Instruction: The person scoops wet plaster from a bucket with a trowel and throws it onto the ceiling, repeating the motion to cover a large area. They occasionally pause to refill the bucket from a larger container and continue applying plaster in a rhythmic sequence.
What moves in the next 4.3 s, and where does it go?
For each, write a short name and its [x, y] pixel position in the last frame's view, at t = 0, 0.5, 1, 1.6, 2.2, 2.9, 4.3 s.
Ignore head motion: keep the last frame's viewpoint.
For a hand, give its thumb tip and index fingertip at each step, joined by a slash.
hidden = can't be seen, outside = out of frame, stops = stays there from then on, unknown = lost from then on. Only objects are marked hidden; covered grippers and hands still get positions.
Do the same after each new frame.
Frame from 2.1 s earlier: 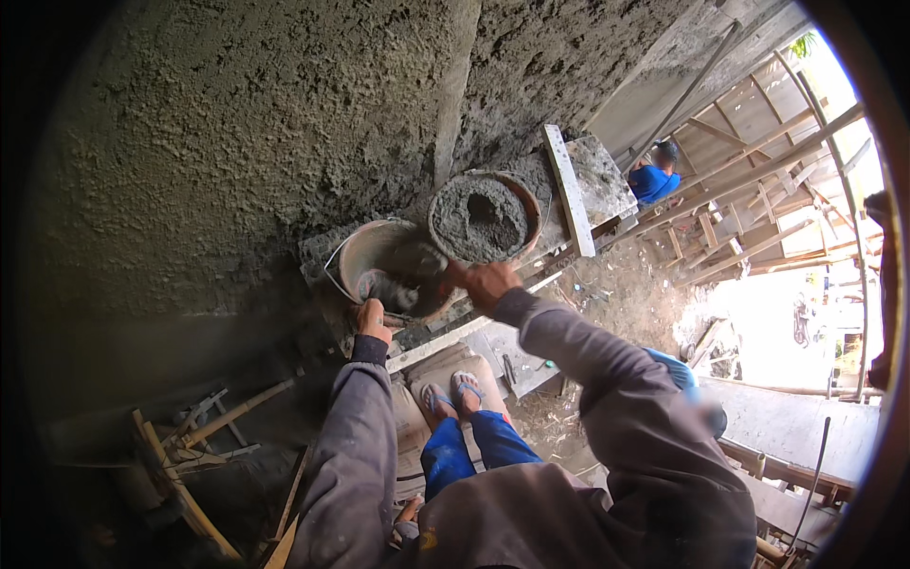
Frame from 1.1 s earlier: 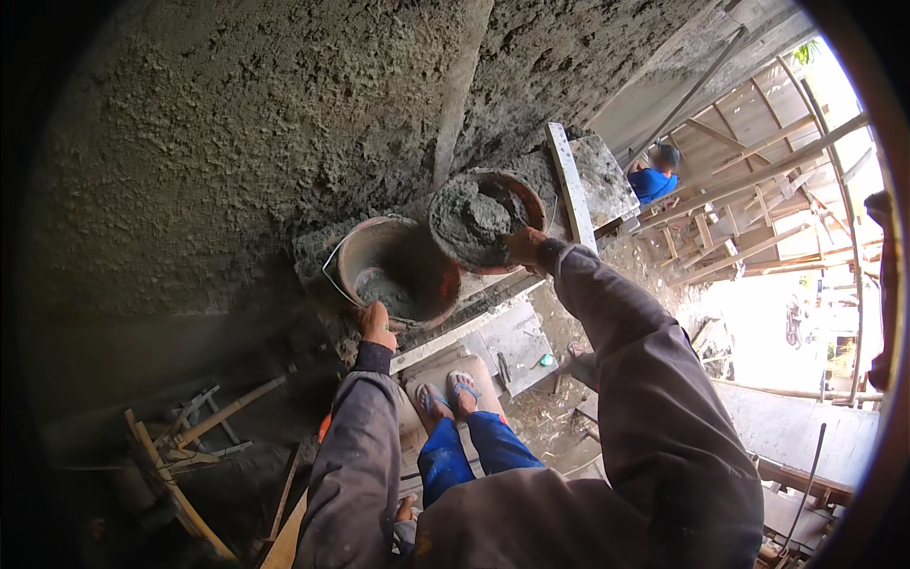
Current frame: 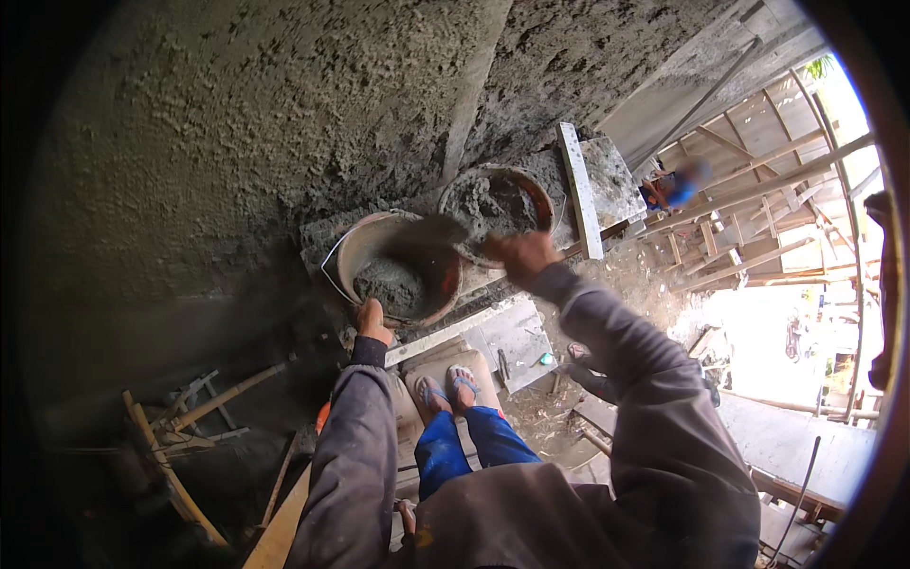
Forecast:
wooden-handled trowel: [444, 236] [490, 199] [513, 216] [493, 238] [445, 241] [495, 208] [431, 243]
right hand: [500, 247]/[487, 240] [494, 202]/[500, 193] [535, 242]/[526, 231] [515, 259]/[521, 264] [503, 268]/[488, 257] [523, 222]/[517, 220] [472, 274]/[447, 260]

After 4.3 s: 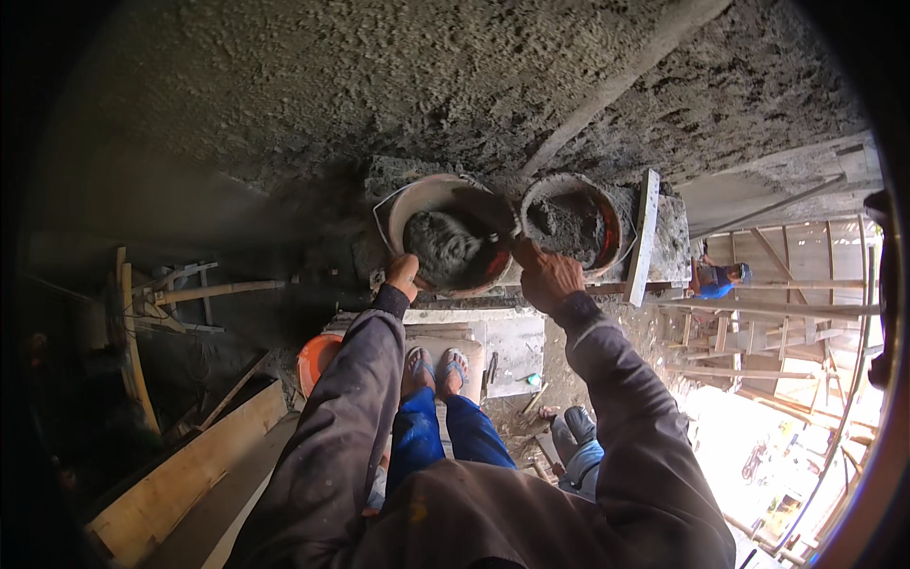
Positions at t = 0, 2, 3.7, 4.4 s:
wooden-handled trowel: [498, 225] [481, 263] stops
orange bucket with yellow handle: [324, 366] [321, 387] [292, 393] [329, 346]
left hand: [418, 272]/[416, 265] [347, 429]/[345, 427] [347, 367]/[325, 347] [346, 382]/[342, 374]
right hand: [538, 269]/[520, 246] [390, 391]/[387, 387] [394, 283]/[389, 288] [446, 197]/[431, 204]

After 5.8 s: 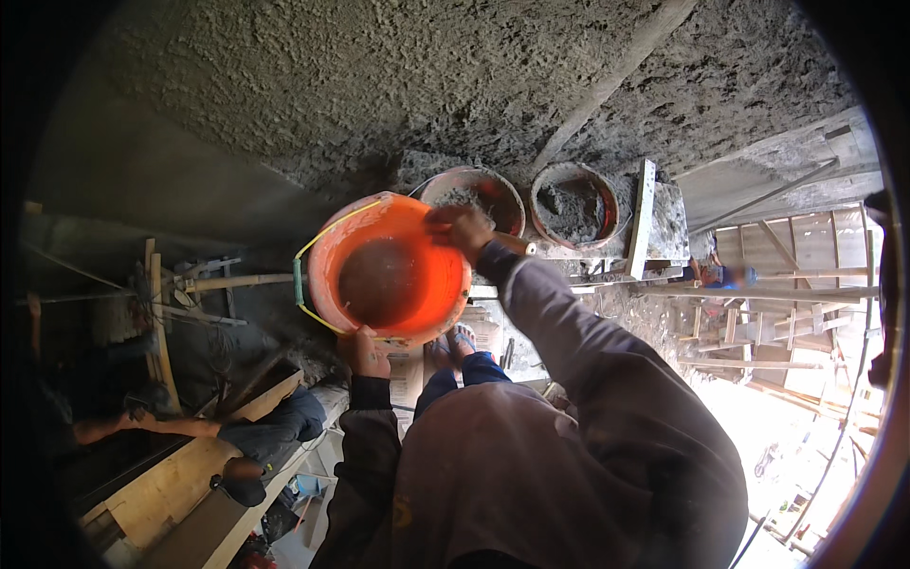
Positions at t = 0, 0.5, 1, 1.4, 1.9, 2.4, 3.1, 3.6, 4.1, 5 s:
orange bucket with yellow handle: [388, 270] [393, 272] [371, 289] [370, 294] [386, 294] [375, 316] [376, 354] [376, 359] [368, 372] [368, 372]
left hand: [367, 335]/[363, 332] [377, 342]/[369, 324] [359, 347]/[355, 342] [368, 359]/[363, 348] [381, 362]/[375, 351] [380, 363]/[372, 356] [390, 383]/[390, 379] [374, 390]/[372, 393] [383, 319]/[387, 304] [499, 331]/[518, 312]
right hand: [442, 220]/[430, 217] [407, 227]/[404, 229] [471, 176]/[461, 177] [423, 237]/[414, 233] [397, 252]/[399, 261] [502, 182]/[500, 178] [518, 217]/[518, 211] [490, 217]/[493, 211] [457, 200]/[449, 193] [489, 204]/[489, 195]

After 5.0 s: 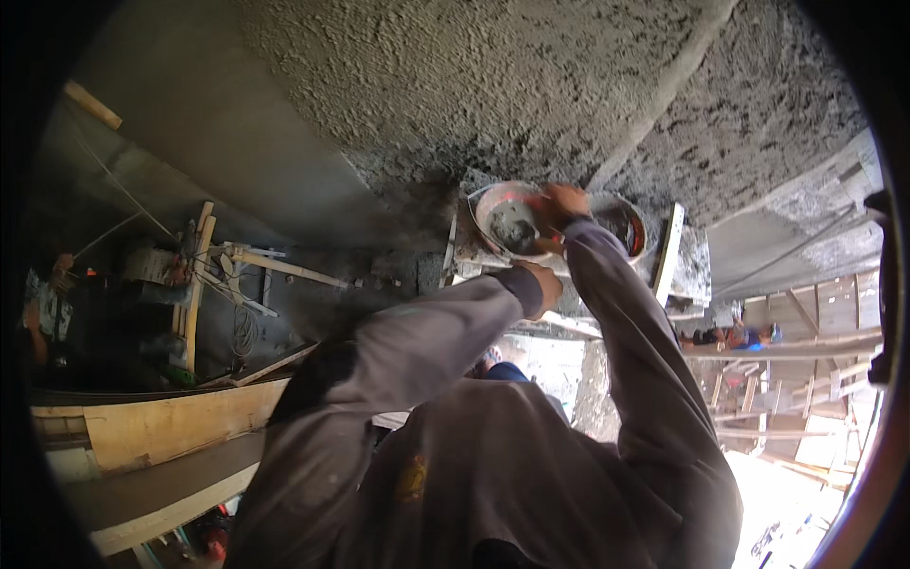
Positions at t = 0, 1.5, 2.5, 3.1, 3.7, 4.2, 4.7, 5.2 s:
left hand: [542, 299]/[559, 288] [584, 485]/[607, 468] [607, 479]/[637, 460] [628, 416]/[663, 395] [598, 366]/[626, 350] [480, 355]/[481, 361] [458, 327]/[460, 329] [455, 396]/[454, 392]
right hand: [543, 205]/[544, 199] [549, 369]/[549, 368] [544, 369]/[550, 369] [548, 306]/[548, 309] [535, 304]/[533, 306] [519, 230]/[518, 226] [538, 244]/[540, 241] [495, 386]/[495, 389]

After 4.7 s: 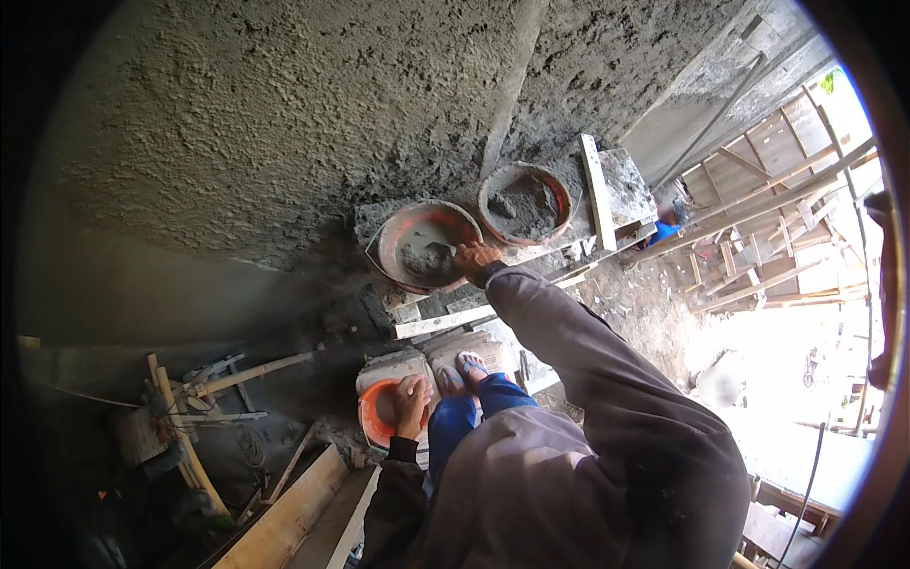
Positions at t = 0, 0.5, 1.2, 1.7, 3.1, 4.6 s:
wooden-handled trowel: [445, 256] [453, 260] [453, 260] [453, 260] [452, 271] [452, 236]
left hand: [424, 383]/[427, 381] [457, 442]/[454, 439] [455, 424]/[455, 425] [404, 295]/[402, 293] [411, 281]/[415, 279] [407, 276]/[401, 271]
right hand: [460, 258]/[460, 252] [488, 416]/[490, 416] [530, 402]/[534, 391] [489, 308]/[492, 301] [463, 279]/[466, 271] [450, 227]/[446, 219]

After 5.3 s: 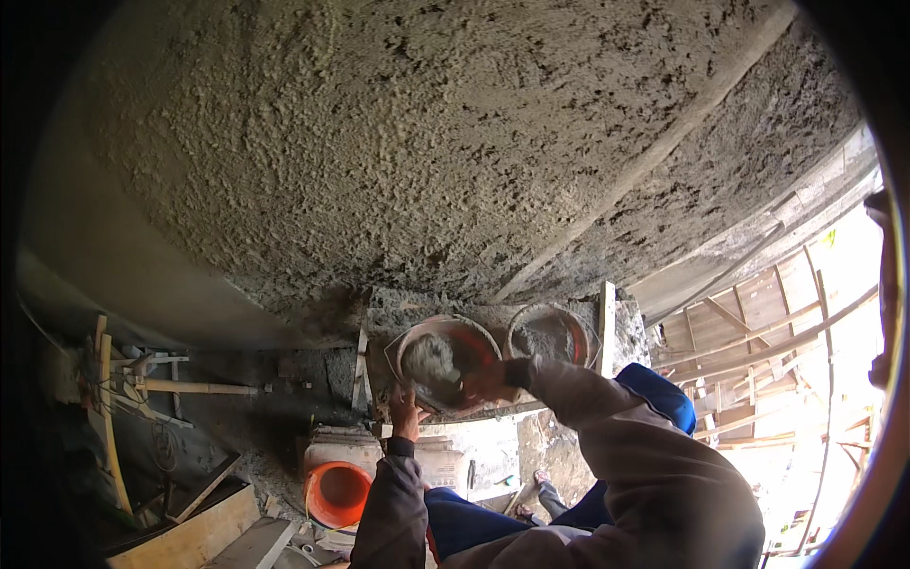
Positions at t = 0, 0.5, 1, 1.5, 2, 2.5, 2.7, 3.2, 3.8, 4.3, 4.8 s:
wooden-handled trowel: [458, 384] [450, 365] [461, 357] [451, 379] [458, 372] [452, 336] [456, 367] [464, 369] [451, 381] [442, 359] [453, 359]
right hand: [467, 393]/[462, 396] [470, 387]/[473, 384] [465, 345]/[464, 332] [471, 382]/[469, 374] [466, 402]/[466, 382] [476, 352]/[467, 343] [476, 370]/[470, 361] [478, 368]/[471, 356] [472, 397]/[474, 392] [457, 382]/[460, 376] [464, 345]/[465, 342]

